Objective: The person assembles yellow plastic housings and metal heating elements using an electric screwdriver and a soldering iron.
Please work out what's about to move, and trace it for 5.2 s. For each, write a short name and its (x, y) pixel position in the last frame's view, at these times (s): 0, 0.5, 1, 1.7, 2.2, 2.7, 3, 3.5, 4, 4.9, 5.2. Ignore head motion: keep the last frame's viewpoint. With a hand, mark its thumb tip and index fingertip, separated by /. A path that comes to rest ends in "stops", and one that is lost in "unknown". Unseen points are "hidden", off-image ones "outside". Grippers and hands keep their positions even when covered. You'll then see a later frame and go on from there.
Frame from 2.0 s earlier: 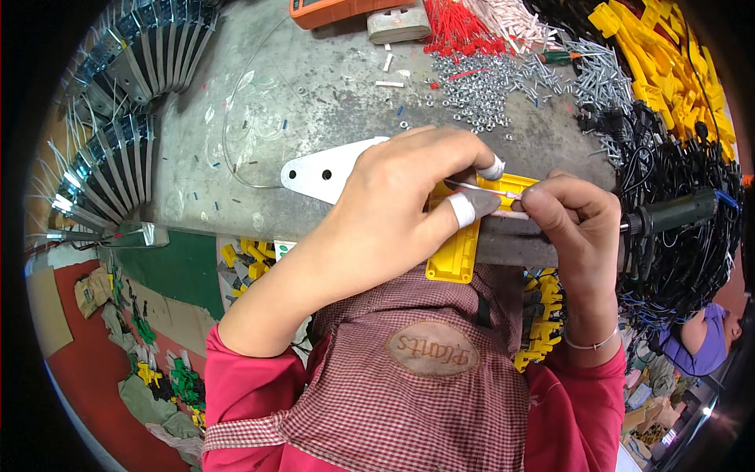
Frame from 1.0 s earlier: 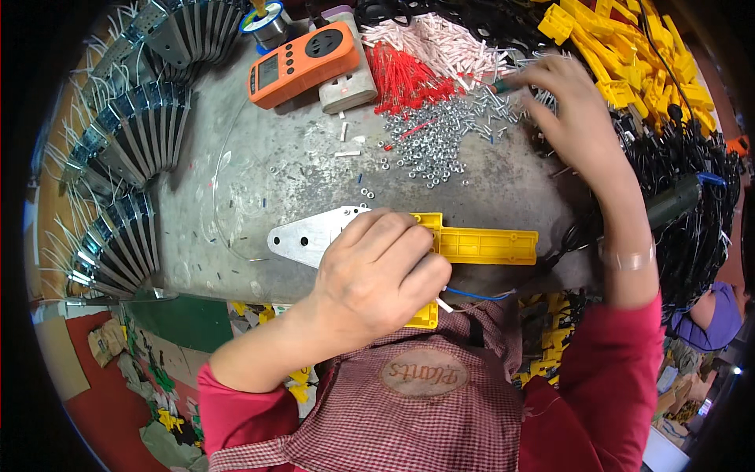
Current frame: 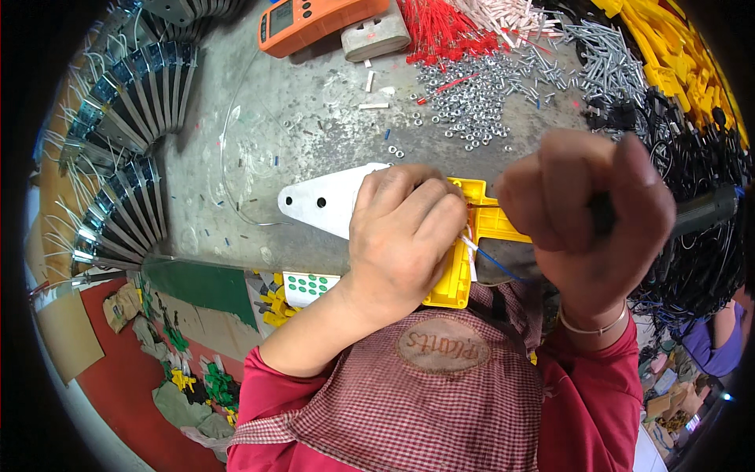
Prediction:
metal heating plate with yellow housing half: (354, 195) (401, 195) (401, 195) (411, 198) (405, 199) (398, 197) (385, 197) (368, 214) (388, 208) (400, 194) (411, 193)
yellow housing cover: hidden hidden hidden hidden hidden hidden hidden hidden hidden (658, 256) (557, 231)
black power cord: (513, 277) (606, 139) (610, 185) (609, 222) (621, 223) (601, 249) (619, 213) (611, 227) (629, 213) (565, 217) (575, 221)
small green and orange screwdriver: (599, 215) (468, 148) (521, 67) (548, 25) stops
left hand: (452, 226)/(455, 209) (638, 204)/(665, 172) (523, 290)/(523, 197) (460, 287)/(477, 240) (455, 283)/(478, 242) (455, 256)/(485, 221) (450, 250)/(497, 217) (444, 274)/(481, 235) (452, 272)/(497, 227) (464, 258)/(503, 218) (462, 270)/(476, 231)
right hand: (668, 135)/(588, 236) (514, 83)/(493, 89) (609, 40)/(599, 31) (494, 236)/(476, 215) (530, 223)/(500, 196) (592, 263)/(602, 238) (570, 239)/(578, 222) (619, 153)/(621, 131) unknown

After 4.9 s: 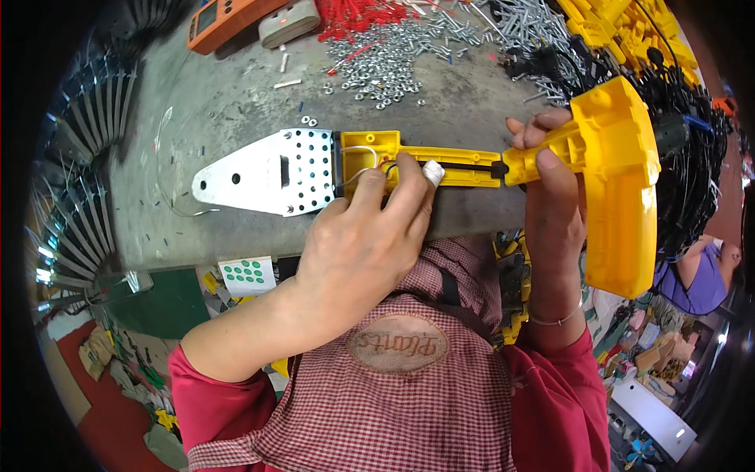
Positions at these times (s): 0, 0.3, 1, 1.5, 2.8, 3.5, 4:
metal heating plate with yellow housing half: (321, 170) (328, 167) (327, 195) (324, 175) (326, 183) (327, 183) (309, 184)
yellow housing cover: (604, 177) (483, 171) (393, 196) (401, 181) (402, 185) (402, 184) (383, 185)
black power cord: (498, 170) (506, 170) (531, 169) stops
short silver screw: hidden hidden hidden hidden hidden (454, 127) (491, 149)
left hand: (392, 221)/(426, 173) (392, 233)/(399, 190) (351, 245)/(314, 147) (376, 292)/(412, 237) (398, 274)/(423, 232) (396, 272)/(426, 231) (390, 278)/(423, 227)
right hand: (542, 153)/(542, 115) (453, 161)/(465, 117) (435, 195)/(421, 149) (468, 67)/(461, 26) (381, 144)/(370, 140) (470, 134)/(462, 128) (499, 160)/(491, 150)

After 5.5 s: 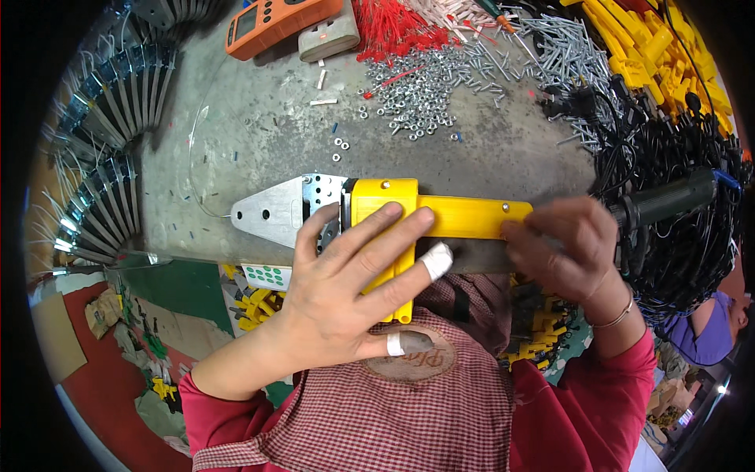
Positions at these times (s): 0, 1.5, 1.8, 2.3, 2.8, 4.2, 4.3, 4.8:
metal heating plate with yellow housing half: (329, 201) (331, 220) (335, 216) (327, 213) (331, 213) (313, 206) (312, 203) (305, 218)
yellow housing cover: (401, 217) (401, 222) (400, 222) (396, 220) (401, 220) (413, 277) (466, 214) (456, 216)
black power cord: (552, 222) (552, 222) (557, 223) (604, 152) stops
left hand: (423, 336)/(432, 259) (365, 323)/(373, 291) (363, 326)/(374, 300) (354, 323)/(367, 295) (323, 306)/(328, 277) (443, 232)/(488, 201) (438, 226)/(479, 192) (433, 224)/(440, 204)
right hand: (514, 226)/(517, 217) (445, 307)/(465, 294) (530, 224)/(543, 194) (566, 178)/(573, 159) (602, 143)/(606, 127) (435, 243)/(439, 237) (417, 262)/(420, 244) (639, 199)/(682, 207)

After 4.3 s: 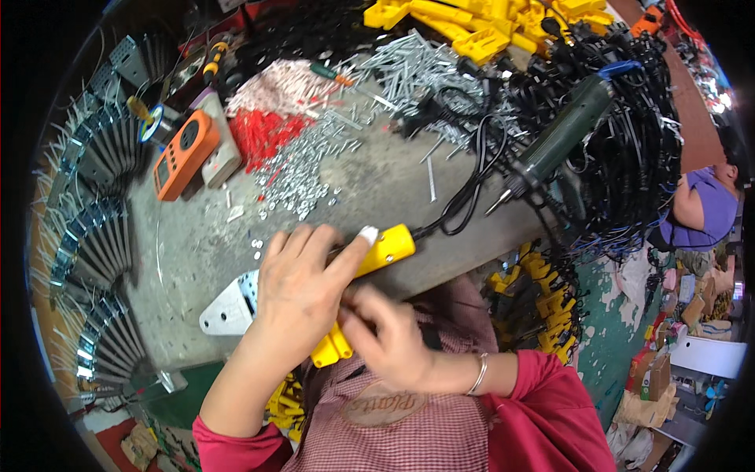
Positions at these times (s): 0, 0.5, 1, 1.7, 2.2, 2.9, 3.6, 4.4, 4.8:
metal heating plate with yellow housing half: (250, 295) (252, 308) (272, 295) (288, 293) (282, 292) (291, 294) (281, 293) (265, 290) (253, 284)
yellow housing cover: (366, 257) (362, 262) (292, 272) (305, 272) (301, 271) (313, 274) (306, 276) (286, 274) (363, 245)
dark green electric screwdriver: (559, 136) (568, 128) (500, 178) (405, 211) (437, 206) (360, 208) (392, 204) (550, 178) (577, 138)
left hand: (344, 277)/(361, 236) (343, 277)/(336, 260) (367, 272)/(368, 231) (383, 267)/(384, 223) (381, 263)/(381, 233) (392, 268)/(392, 236) (389, 265)/(388, 234) (377, 260)/(383, 219) (370, 259)/(376, 216)
right hand: (348, 311)/(344, 296) (534, 152)/(586, 128) (603, 118)/(527, 60) (573, 239)/(449, 109) (621, 228)/(475, 83) (524, 322)/(368, 118) (572, 207)/(378, 78) (653, 121)/(574, 51) (572, 123)/(599, 114)

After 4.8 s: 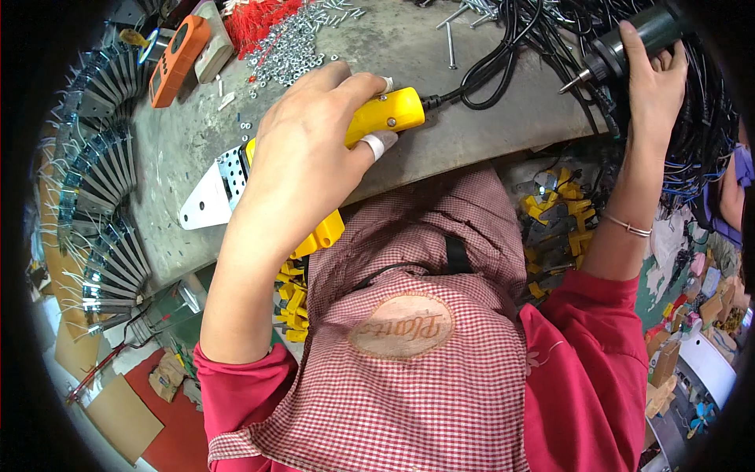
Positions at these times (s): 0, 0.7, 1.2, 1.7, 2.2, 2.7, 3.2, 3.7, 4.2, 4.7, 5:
metal heating plate with yellow housing half: (234, 175) (228, 182) (254, 183) (254, 185) (249, 188) (244, 199) (233, 199) (241, 196) (250, 195) (238, 178) (237, 198)
yellow housing cover: (360, 122) (285, 168) (295, 168) (297, 164) (297, 166) (300, 169) (290, 172) (293, 171) (299, 168) (288, 167) (285, 166)
black power cord: (495, 71) (495, 71) (495, 71) (495, 71) (495, 71) (495, 71) (495, 71) (495, 71) (495, 71) (439, 70) (428, 90)
dark green electric screwdriver: (631, 41) (606, 6) stops
long silver bolt: hidden hidden hidden (317, 123) (313, 125) (308, 126) (303, 127) (315, 125) (303, 122) (294, 125) (294, 125)
left hand: (366, 138)/(374, 85) (268, 185)/(223, 118) (302, 200)/(235, 117) (307, 205)/(242, 113) (307, 204)/(248, 119) (267, 230)/(233, 147) (248, 222)/(223, 145) (257, 222)/(229, 146) (267, 219)/(239, 146) (251, 197)/(237, 136) (265, 178)/(250, 118)
right hand: (625, 24)/(656, 31) (377, 144)/(359, 115) (343, 160)/(311, 129) (318, 122)/(324, 111) (313, 126)/(319, 116) (324, 95)/(319, 92) (315, 115)/(311, 106) (314, 134)/(310, 114) (343, 162)/(325, 136) (383, 58)/(373, 54) (418, 47)/(405, 43)

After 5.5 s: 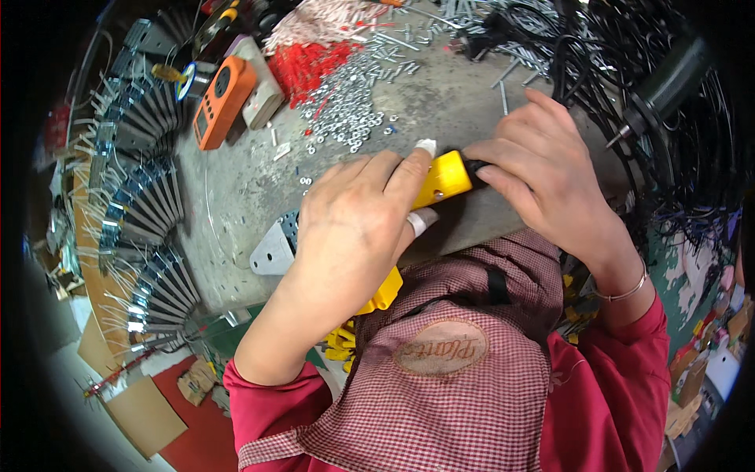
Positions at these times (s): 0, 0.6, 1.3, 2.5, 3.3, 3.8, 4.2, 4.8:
metal heating plate with yellow housing half: (289, 230) (280, 246) (295, 232) (309, 231) (326, 231) (317, 230) (321, 230) (330, 225)
yellow housing cover: (427, 185) (416, 193) (410, 201) (336, 211) (356, 212) (344, 211) (347, 213) (372, 207)
black power cord: (478, 171) (569, 93) (554, 115) (469, 118) stops
dark green electric screwdriver: (667, 85) (667, 85) (667, 85) (642, 81) (413, 149) (451, 207) (420, 200) (350, 204)
left hand: (420, 223)/(424, 152) (423, 220)/(417, 162) (421, 216)/(416, 170) (429, 205)/(428, 165) (436, 209)/(438, 165) (427, 194)/(430, 160) (432, 195)/(427, 180) (399, 291)/(406, 259)
right hand: (490, 172)/(484, 154) (482, 176)/(482, 169) (462, 201)/(456, 165) unknown

